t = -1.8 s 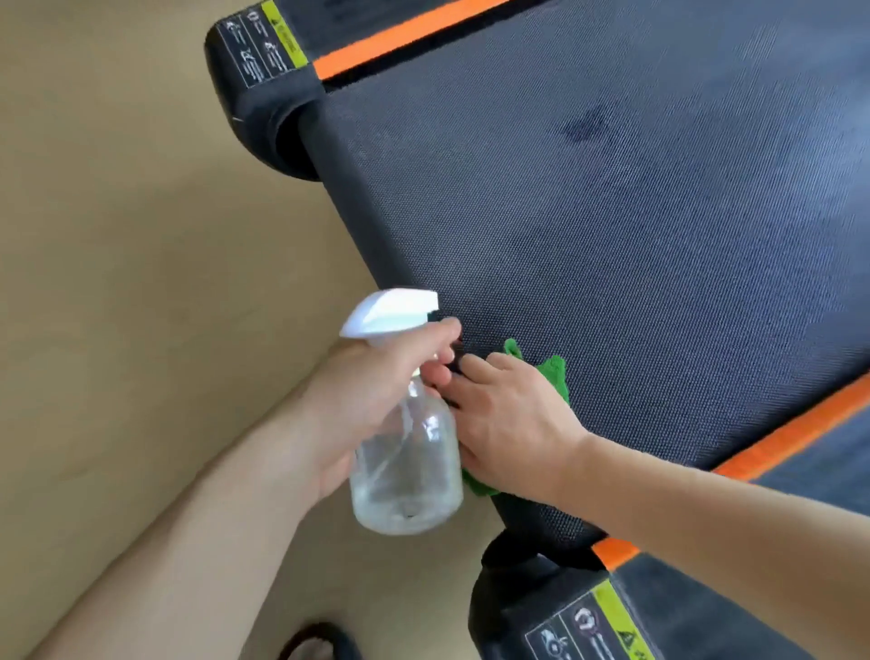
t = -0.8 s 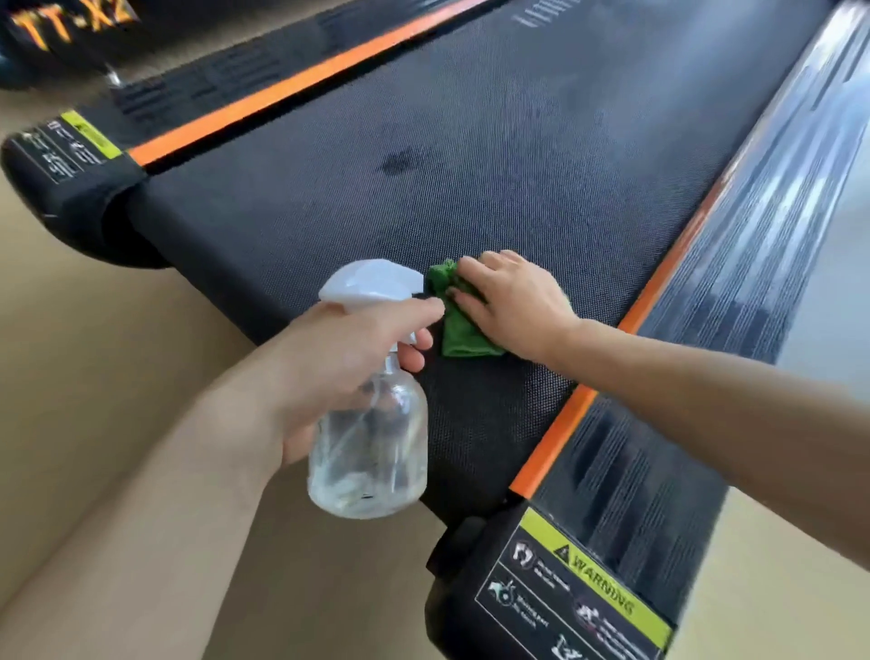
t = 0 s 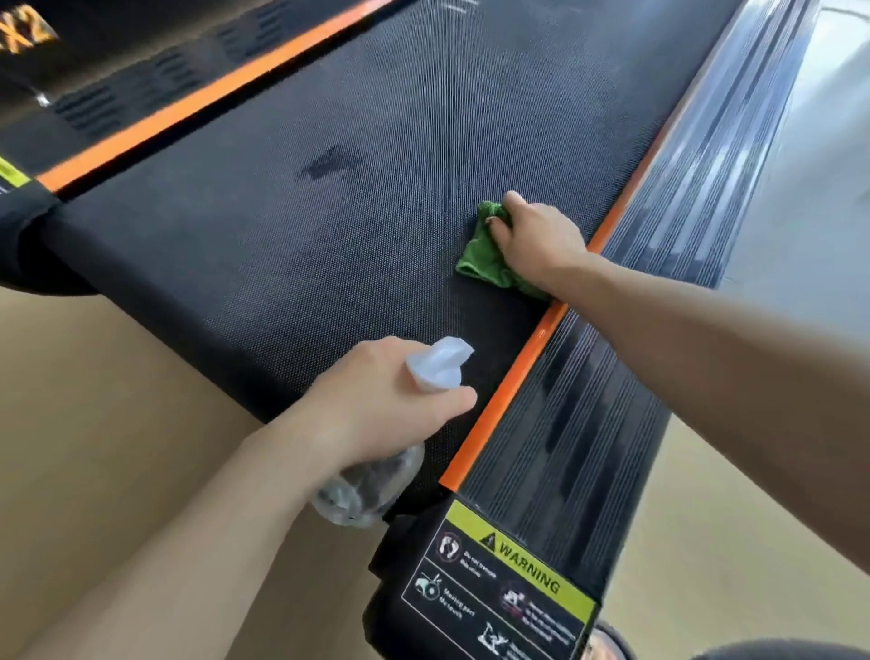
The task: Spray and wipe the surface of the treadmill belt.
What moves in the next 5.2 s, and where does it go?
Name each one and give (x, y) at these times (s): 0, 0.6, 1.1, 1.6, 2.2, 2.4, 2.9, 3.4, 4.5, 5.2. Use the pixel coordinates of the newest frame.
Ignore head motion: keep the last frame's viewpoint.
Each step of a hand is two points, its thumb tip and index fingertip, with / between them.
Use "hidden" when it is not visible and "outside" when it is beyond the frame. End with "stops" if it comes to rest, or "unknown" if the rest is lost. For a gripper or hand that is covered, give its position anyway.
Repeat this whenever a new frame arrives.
clear spray bottle with white nozzle: (385, 456) (342, 500) (258, 546) (233, 518) (204, 498) (178, 517) (163, 473) (123, 452) (78, 440) (179, 350)
green cleaning cloth: (493, 250) (487, 250) (464, 330) (423, 436) (366, 505) (475, 337) (365, 424) (334, 452) (278, 434) (335, 440)
left hand: (467, 389)/(407, 400) (444, 452)/(373, 459) (383, 474)/(333, 502) (356, 444)/(327, 467) (314, 414)/(295, 420) (302, 427)/(278, 455) (266, 371)/(248, 410) (203, 346)/(198, 382) (109, 327)/(118, 365) (225, 219)/(225, 281)
right hand: (492, 217)/(511, 221) (490, 223)/(508, 224) (449, 313)/(470, 305) (437, 433)/(417, 404) (372, 517)/(374, 488) (464, 328)/(478, 307) (337, 397)/(347, 374) (308, 449)/(323, 426) (256, 437)/(266, 413) (306, 441)/(318, 420)

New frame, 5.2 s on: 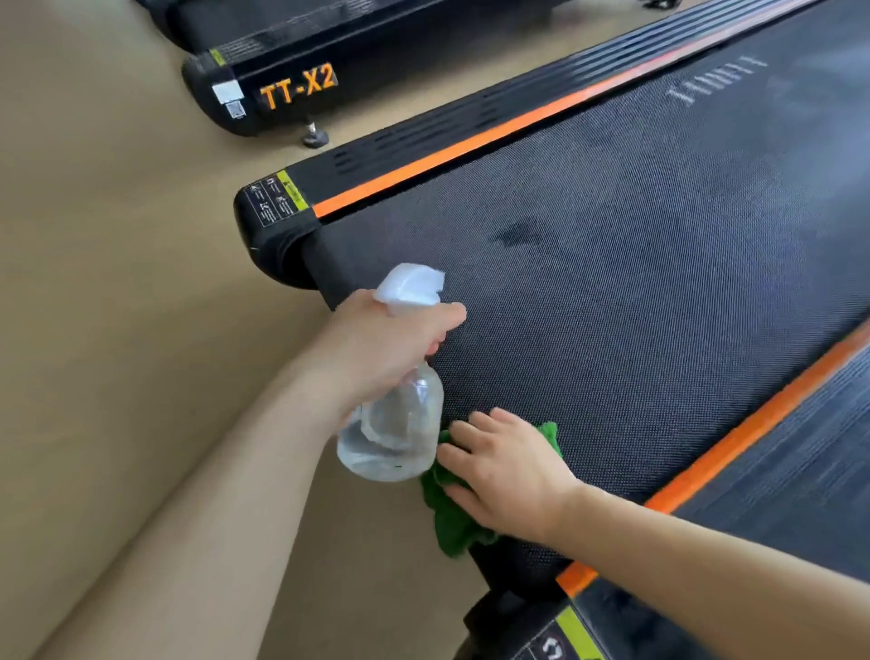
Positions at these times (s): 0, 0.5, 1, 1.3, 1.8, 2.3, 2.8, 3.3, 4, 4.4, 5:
clear spray bottle with white nozzle: (398, 393) (361, 363) (323, 367) (296, 366) (346, 317) (352, 305) (302, 320) (301, 319) (280, 314) (276, 316) (268, 313)
green cleaning cloth: (469, 493) (418, 414) (409, 382) (384, 414) (393, 369) (393, 365) (444, 299) (430, 250) (368, 289) (407, 239) (401, 236)
left hand: (463, 308)/(439, 346) (415, 303)/(394, 330) (382, 310)/(345, 327) (356, 305)/(310, 325) (400, 266)/(381, 297) (398, 248)/(393, 276) (341, 260)/(340, 284) (337, 262)/(335, 289) (313, 250)/(315, 274) (308, 252)/(312, 274) (301, 248)/(304, 268)
right hand: (446, 484)/(459, 467) (404, 397)/(419, 395) (399, 339)/(413, 341) (375, 398)/(392, 397) (385, 330)/(396, 318) (387, 331)/(404, 336) (444, 277)/(462, 286) (432, 226)/(447, 236) (370, 268)/(386, 276) (408, 214)/(423, 223) (400, 211)/(416, 220)

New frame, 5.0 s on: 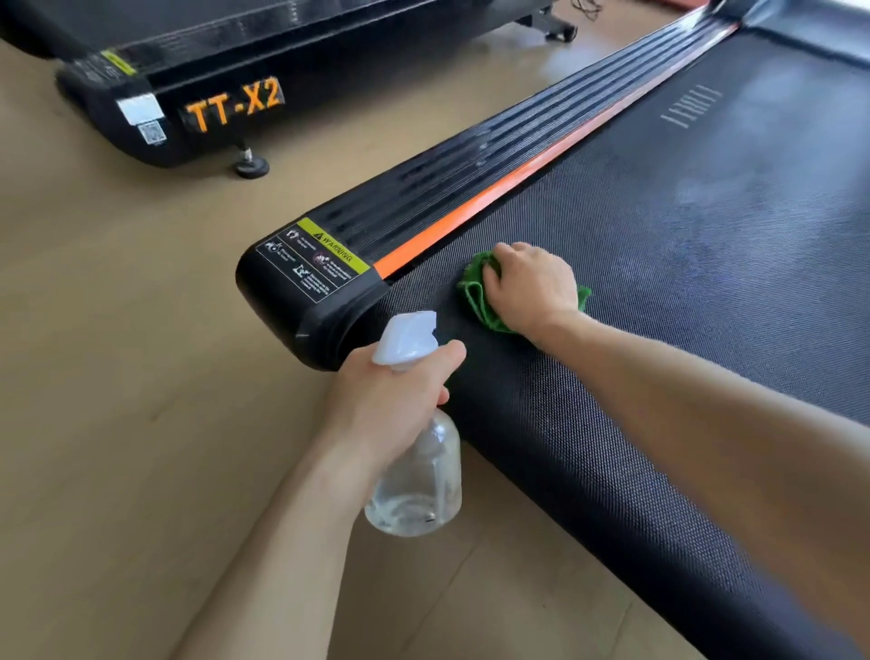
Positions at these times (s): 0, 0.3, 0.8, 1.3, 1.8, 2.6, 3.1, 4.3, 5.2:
clear spray bottle with white nozzle: (416, 448) (410, 451) (432, 448) (420, 442) (401, 447) (375, 419) (327, 398) (269, 403) (241, 388)
green cleaning cloth: (489, 291) (489, 438) (487, 398) (488, 340) (522, 304) (449, 343) (477, 283) (476, 383) (393, 362)
left hand: (453, 341)/(447, 367) (448, 348)/(424, 381) (469, 345)/(447, 375) (457, 341)/(431, 371) (436, 344)/(414, 374) (423, 319)/(407, 352) (390, 312)/(365, 346) (345, 327)/(286, 344) (301, 300)/(257, 330)
right hand: (490, 261)/(504, 269) (468, 424)/(487, 414) (474, 362)/(490, 364) (484, 317)/(500, 324) (524, 272)/(537, 281) (447, 314)/(461, 317) (481, 252)/(490, 258) (470, 355)/(492, 355) (388, 355)/(389, 344)

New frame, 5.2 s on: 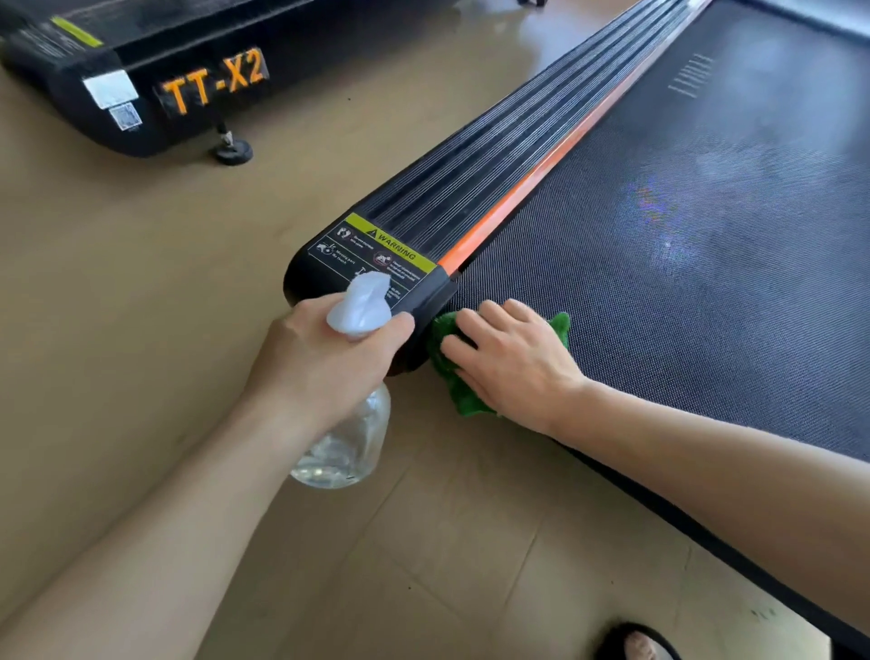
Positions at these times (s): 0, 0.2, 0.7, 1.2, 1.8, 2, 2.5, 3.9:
clear spray bottle with white nozzle: (348, 415) (382, 415) (364, 413) (380, 420) (381, 418) (407, 408) (439, 397) (615, 282)
green cleaning cloth: (470, 365) (530, 414) (528, 403) (481, 319) (499, 284) (504, 346) (529, 362) (645, 358)
left hand: (400, 312)/(355, 349) (433, 316)/(396, 356) (411, 310)/(370, 348) (425, 314)/(393, 348) (428, 313)/(385, 343) (453, 312)/(412, 340) (488, 302)/(443, 337) (671, 220)/(647, 256)
right hand: (464, 358)/(465, 346) (529, 405)/(532, 403) (519, 396)/(529, 380) (480, 296)/(494, 296) (504, 270)/(516, 278) (500, 347)/(521, 339) (527, 345)/(548, 345) (643, 339)/(659, 339)

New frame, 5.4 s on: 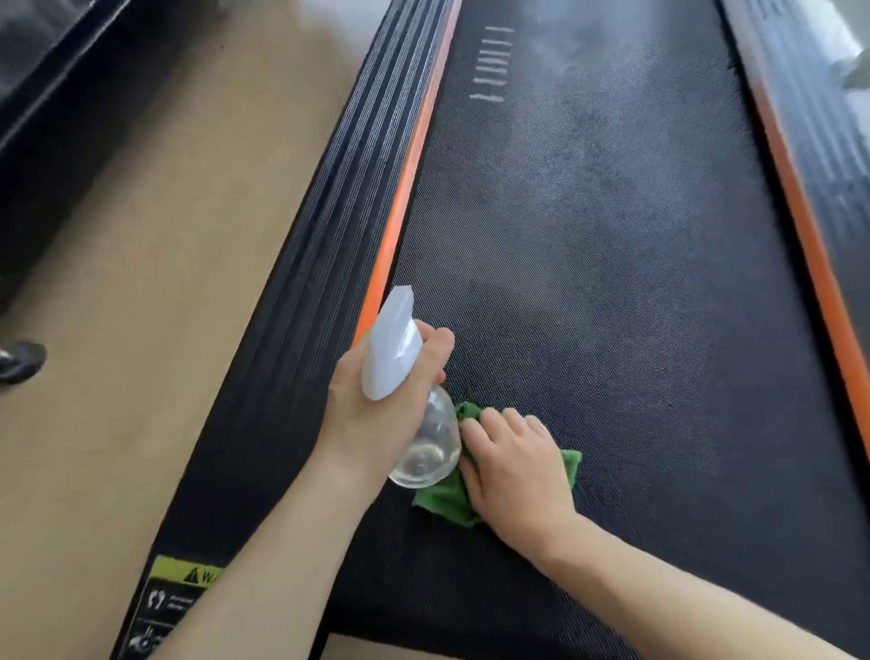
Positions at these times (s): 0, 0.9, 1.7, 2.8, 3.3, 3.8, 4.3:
clear spray bottle with white nozzle: (419, 415) (465, 280) (430, 282) (450, 301) (431, 288) (407, 227) (391, 231)
green cleaning cloth: (469, 472) (496, 358) (581, 300) (424, 393) (444, 358) (450, 301) (430, 313)
left hand: (444, 330)/(442, 347) (498, 235)/(494, 243) (505, 268)/(484, 281) (533, 296)/(511, 310) (509, 285)/(484, 295) (482, 227)/(453, 234) (462, 241)/(443, 249)
right hand: (463, 454)/(475, 448) (483, 333)/(479, 337) (606, 289)/(611, 302) (436, 380)/(445, 390) (453, 348)/(461, 356) (452, 271)/(462, 277) (438, 282)/(451, 294)

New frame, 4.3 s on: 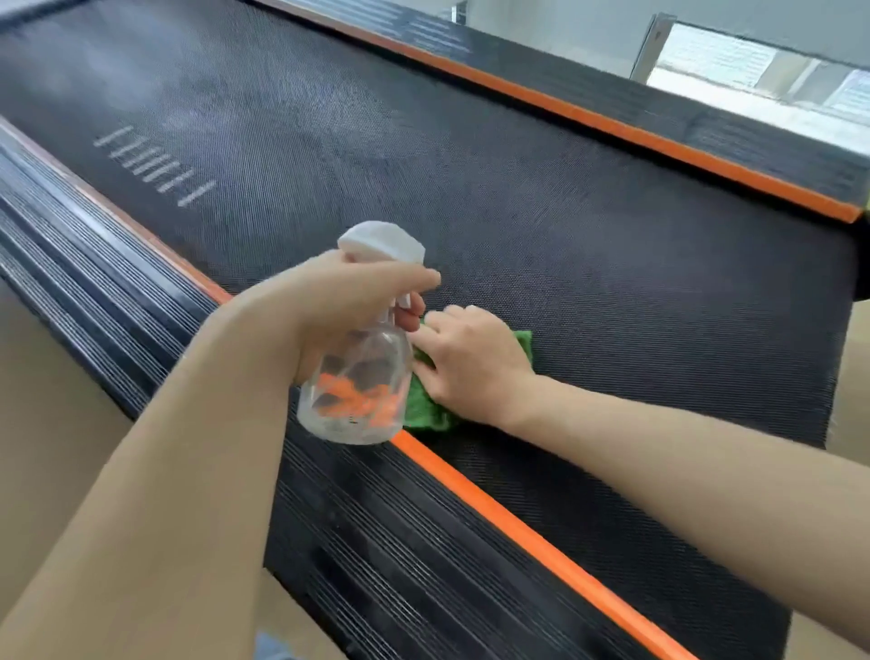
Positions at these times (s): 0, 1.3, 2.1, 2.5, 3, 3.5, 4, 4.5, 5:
clear spray bottle with white nozzle: (362, 355) (425, 330) (384, 322) (378, 321) (373, 324) (367, 315) (368, 318) (371, 317) (323, 310)
green cleaning cloth: (442, 382) (495, 390) (462, 385) (481, 240) (444, 265) (448, 370) (450, 358) (464, 376) (410, 279)
left hand: (450, 278)/(427, 309) (464, 245)/(455, 288) (419, 233)/(404, 273) (419, 230)/(399, 272) (411, 235)/(397, 272) (395, 222)/(388, 264) (382, 226)/(381, 268) (384, 229)/(383, 270) (312, 217)/(322, 261)
right hand: (418, 352)/(431, 349) (489, 375)/(505, 372) (456, 371)/(474, 368) (488, 209)/(498, 218) (443, 242)/(457, 249) (440, 349)/(458, 347) (444, 339)/(461, 339) (449, 355)/(470, 353) (404, 255)/(420, 258)

